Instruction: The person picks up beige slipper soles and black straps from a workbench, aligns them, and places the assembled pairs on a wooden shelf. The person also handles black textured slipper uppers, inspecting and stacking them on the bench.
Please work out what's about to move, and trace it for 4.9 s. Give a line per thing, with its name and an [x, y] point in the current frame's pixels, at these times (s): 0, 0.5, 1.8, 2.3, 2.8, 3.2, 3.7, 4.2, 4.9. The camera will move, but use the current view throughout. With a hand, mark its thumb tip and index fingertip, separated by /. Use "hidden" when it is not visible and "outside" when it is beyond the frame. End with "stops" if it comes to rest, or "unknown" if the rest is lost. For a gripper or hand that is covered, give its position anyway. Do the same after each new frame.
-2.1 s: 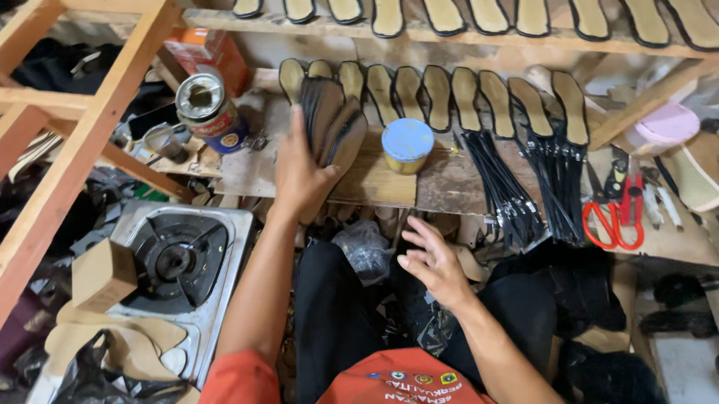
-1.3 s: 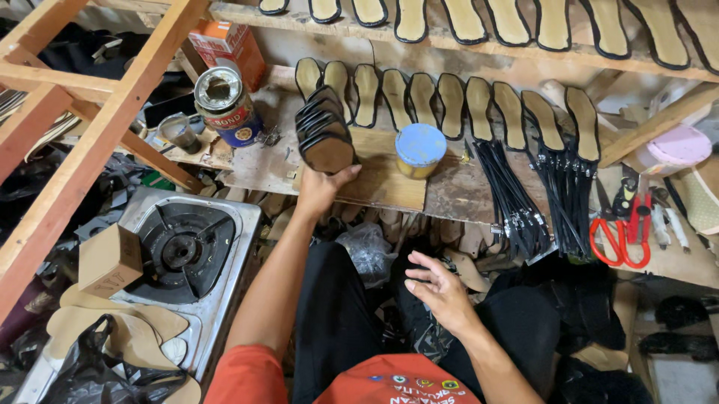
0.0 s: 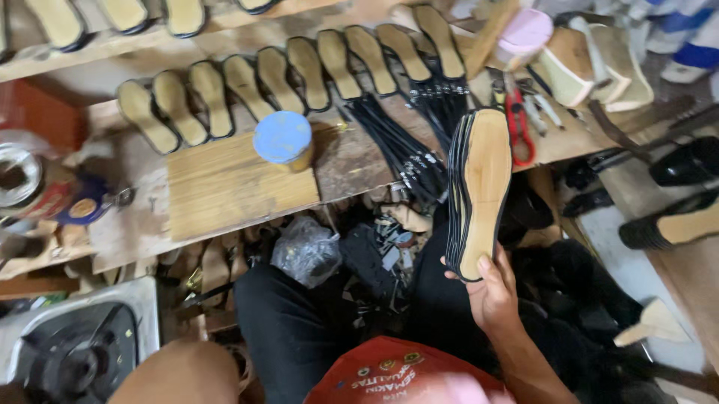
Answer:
stack of beige soles with black edges: [480, 191] [650, 217] [694, 223] stops
bunch of black textured slipper uppers: hidden hidden [508, 209] [508, 209] [508, 209] [503, 208] [528, 212] [506, 237] [398, 281]
right hand: [484, 258]/[475, 233] [613, 276]/[600, 256] [540, 298]/[558, 289] [520, 301]/[518, 295] [509, 258]/[507, 251] [509, 197]/[537, 178] [557, 199]/[561, 194] [539, 248]/[536, 229] [489, 278]/[488, 261]

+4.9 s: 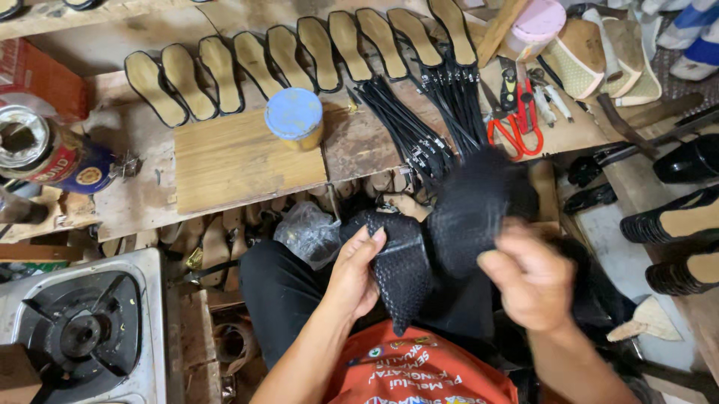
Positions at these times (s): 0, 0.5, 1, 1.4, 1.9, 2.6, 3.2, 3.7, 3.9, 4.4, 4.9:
bunch of black textured slipper uppers: [407, 258] [401, 235] [382, 240] [374, 238] [363, 244] [370, 242] [380, 199] [394, 194] [404, 202] [409, 218] [413, 247]
black textured slipper upper: hidden hidden hidden hidden hidden [504, 201] [518, 195] [573, 185] [476, 212] [424, 225] hidden
left hand: [381, 233]/[396, 225] [370, 227]/[382, 214] [365, 235]/[375, 219] [370, 242]/[369, 226] [347, 235]/[349, 219] [354, 239]/[360, 224] [359, 192]/[365, 169] [389, 201]/[396, 185] [406, 207]/[416, 191] [390, 231]/[408, 216] [404, 253]/[410, 235]
right hand: [497, 257]/[497, 240] [440, 263]/[431, 248] [414, 259]/[415, 234] [404, 268]/[405, 241] [405, 286]/[411, 275] [512, 198]/[499, 206] [550, 196]/[560, 189] [607, 197]/[625, 163] [519, 219]/[525, 181] [431, 256]/[439, 198] [488, 277]/[495, 253]

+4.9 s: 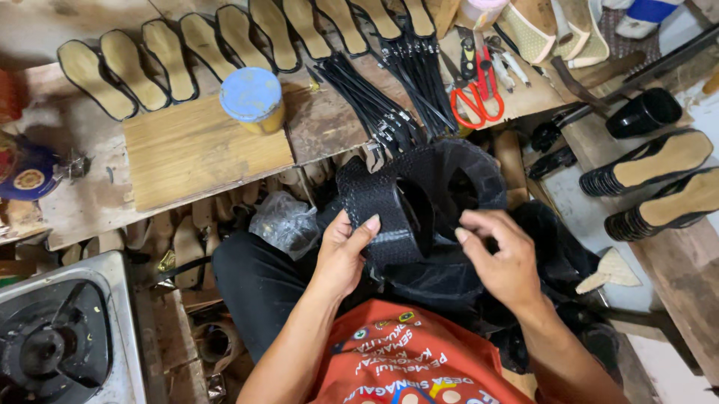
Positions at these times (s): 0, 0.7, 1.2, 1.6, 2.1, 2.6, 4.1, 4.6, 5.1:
bunch of black textured slipper uppers: [384, 215] [345, 224] [387, 218] [369, 214] [375, 214] [382, 218] [333, 248] [326, 246] [336, 232]
black textured slipper upper: hidden [496, 254] [438, 250] [423, 264] [414, 278] [469, 197] hidden hidden hidden
black textured slipper upper: [455, 185] [455, 185] [455, 185] [455, 185] [455, 185] hidden [445, 200] [454, 189] [388, 210]
left hand: [376, 221]/[380, 204] [331, 228]/[331, 210] [402, 241]/[405, 221] [381, 232]/[378, 209] [383, 223]/[377, 198] [387, 234]/[389, 215] [302, 263]/[299, 235] [313, 251]/[310, 235] [336, 242]/[335, 224]
right hand: [458, 237]/[462, 214] [543, 243]/[533, 232] [424, 199]/[421, 183] [470, 229]/[475, 198] [429, 308]/[446, 232] [465, 247]/[491, 195] [473, 229]/[474, 217] [497, 203]/[511, 181] [401, 258]/[413, 208]

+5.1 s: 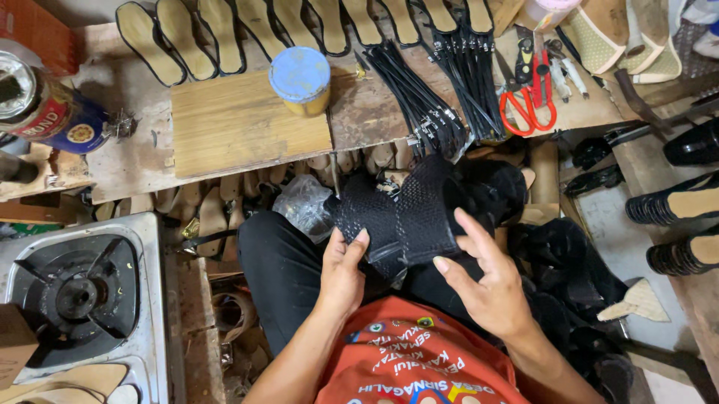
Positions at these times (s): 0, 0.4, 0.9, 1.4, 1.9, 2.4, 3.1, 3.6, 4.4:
bunch of black textured slipper uppers: [368, 224] [374, 213] [387, 224] [365, 220] [369, 231] [349, 229] [340, 252] [388, 226] [271, 239]
black textured slipper upper: [433, 211] [420, 204] [398, 229] hidden hidden hidden hidden hidden hidden
black textured slipper upper: hidden hidden [496, 187] [496, 187] [496, 187] [496, 187] [495, 189] [531, 222] [466, 236]
left hand: [368, 235]/[368, 216] [367, 215]/[368, 199] [358, 222]/[363, 201] [380, 244]/[368, 216] [356, 242]/[366, 218] [321, 245]/[324, 222] [311, 265]/[308, 248] [366, 234]/[370, 217] [250, 269]/[246, 228]
right hand: [436, 261]/[454, 211] [452, 242]/[458, 208] [438, 256]/[446, 225] [410, 245]/[416, 223] [423, 253]/[402, 234] [508, 205]/[504, 199] [484, 220]/[483, 202] [550, 204]/[550, 196] [516, 237]/[509, 224]

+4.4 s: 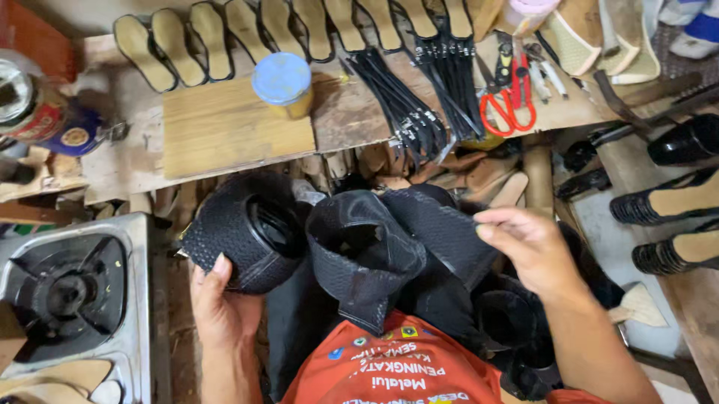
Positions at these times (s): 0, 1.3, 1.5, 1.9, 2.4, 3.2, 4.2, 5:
bunch of black textured slipper uppers: [245, 233] [313, 255] [253, 245] [367, 262] [330, 219] [294, 202] [314, 200] [317, 176]
black textured slipper upper: [444, 233] [514, 237] [454, 224] [558, 202] [407, 193] [530, 173] [348, 185] hidden
black textured slipper upper: [362, 252] [342, 299] [311, 284] [296, 306] stops
left hand: [222, 261]/[221, 223] [302, 285]/[297, 270] [258, 259]/[265, 233] [363, 277]/[372, 260] [316, 222]/[320, 198] [273, 198]/[279, 176] [284, 186]/[293, 163] [305, 187]/[303, 155]
right hand: [491, 234]/[485, 221] [595, 185]/[597, 171] [525, 199]/[521, 183] [641, 156]/[646, 130] [426, 213]/[434, 168] [536, 174]/[574, 143] [383, 202]/[382, 166] [370, 195]/[369, 172]

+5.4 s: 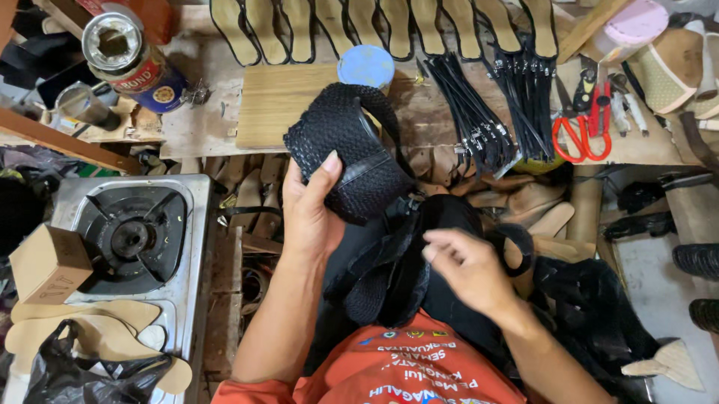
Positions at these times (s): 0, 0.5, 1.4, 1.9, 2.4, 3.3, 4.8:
bunch of black textured slipper uppers: [351, 151] [358, 154] [363, 160] [421, 150] [407, 144] [408, 170] [394, 182]
black textured slipper upper: [384, 278] [384, 278] [458, 232] [491, 182] [492, 187] [494, 179] [512, 166]
left hand: [334, 160]/[329, 131] [344, 164]/[335, 132] [369, 177]/[361, 150] [429, 171]/[431, 135] [402, 154]/[390, 120] [396, 190]/[393, 163] [378, 181]/[378, 162]
right hand: [429, 253]/[429, 238] [398, 277]/[390, 275] [481, 243]/[466, 233] [511, 166]/[497, 175] [523, 213]/[519, 181] [544, 219]/[554, 149] [534, 184]/[539, 159]

